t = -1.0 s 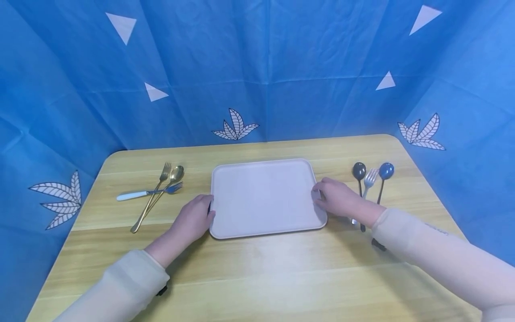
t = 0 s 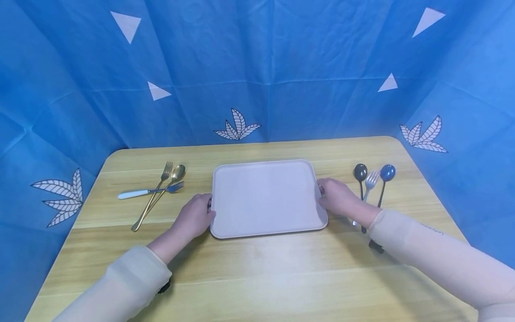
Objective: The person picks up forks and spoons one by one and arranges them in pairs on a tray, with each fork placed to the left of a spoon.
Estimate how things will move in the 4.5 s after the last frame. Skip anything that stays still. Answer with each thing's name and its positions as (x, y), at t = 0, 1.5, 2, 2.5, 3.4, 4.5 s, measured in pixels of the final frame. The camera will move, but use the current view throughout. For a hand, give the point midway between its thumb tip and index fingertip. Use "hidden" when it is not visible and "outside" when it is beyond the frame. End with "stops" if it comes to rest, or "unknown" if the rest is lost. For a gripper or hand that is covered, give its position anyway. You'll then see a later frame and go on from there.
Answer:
left hand: (209, 205) (177, 188) (162, 184) (154, 187) (146, 192) (146, 195)

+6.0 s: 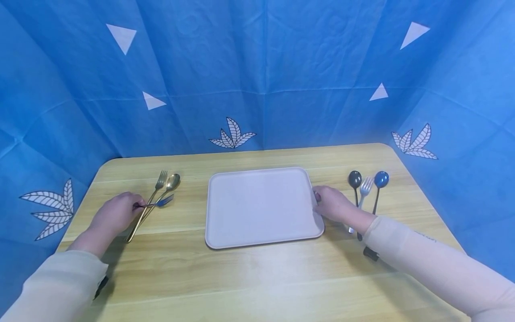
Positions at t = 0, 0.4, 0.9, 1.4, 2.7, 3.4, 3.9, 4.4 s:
fork with light blue handle: (145, 206) (144, 206) (144, 206) (145, 205) (158, 204) (166, 206) (173, 205) (181, 206)
left hand: (139, 209) (139, 210) (138, 211) (138, 211) (152, 212) (159, 213) (166, 212) (176, 212)

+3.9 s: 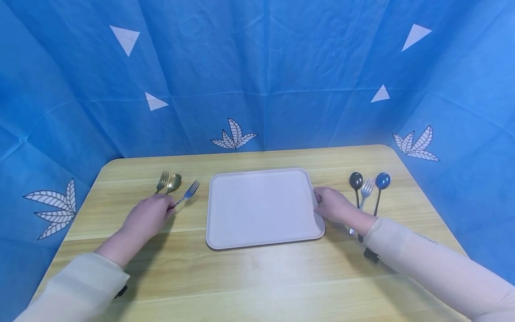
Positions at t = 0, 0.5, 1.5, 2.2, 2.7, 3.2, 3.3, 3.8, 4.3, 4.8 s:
fork with light blue handle: (175, 205) (183, 207) (198, 207) (204, 207) (211, 206) (215, 208) (216, 208) (219, 208) stops
left hand: (168, 212) (177, 212) (194, 212) (199, 210) (204, 210) (209, 210) (210, 210) (214, 210) stops

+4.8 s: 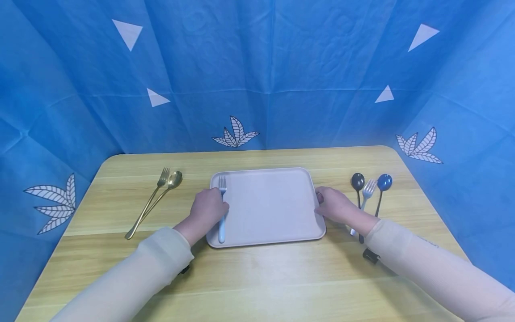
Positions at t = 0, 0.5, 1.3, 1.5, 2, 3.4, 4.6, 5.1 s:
left hand: (218, 208) (217, 207) (218, 206) (219, 206) (218, 205) (199, 198) (176, 193) (167, 195)

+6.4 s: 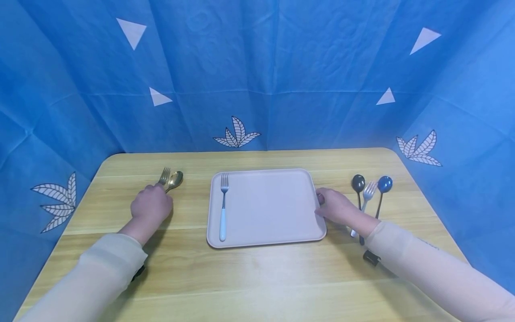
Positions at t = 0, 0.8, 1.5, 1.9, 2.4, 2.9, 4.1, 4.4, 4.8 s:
gold spoon: (169, 188) (168, 195) (170, 197) (173, 198) (176, 198) (179, 196) (181, 194) (185, 194) (189, 197)
gold fork: (163, 178) (162, 178) (162, 182) (162, 184) (156, 189) stops
left hand: (158, 197) (155, 200) (161, 201) (164, 204) (169, 200) (172, 198) (177, 195) (179, 195) (184, 197)

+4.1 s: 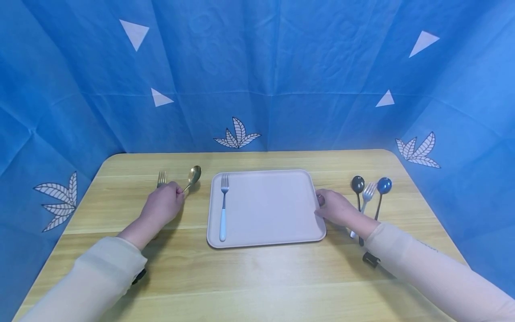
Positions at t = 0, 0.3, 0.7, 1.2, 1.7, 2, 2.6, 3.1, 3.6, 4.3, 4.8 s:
gold spoon: (182, 194) (185, 194) (190, 196) (195, 197) (199, 199) (201, 200) (204, 201) (207, 201) (211, 201) (217, 202) (222, 203)
left hand: (177, 195) (179, 195) (184, 197) (190, 198) (194, 200) (197, 201) (198, 202) (202, 201) (207, 200) (213, 202) (216, 203)

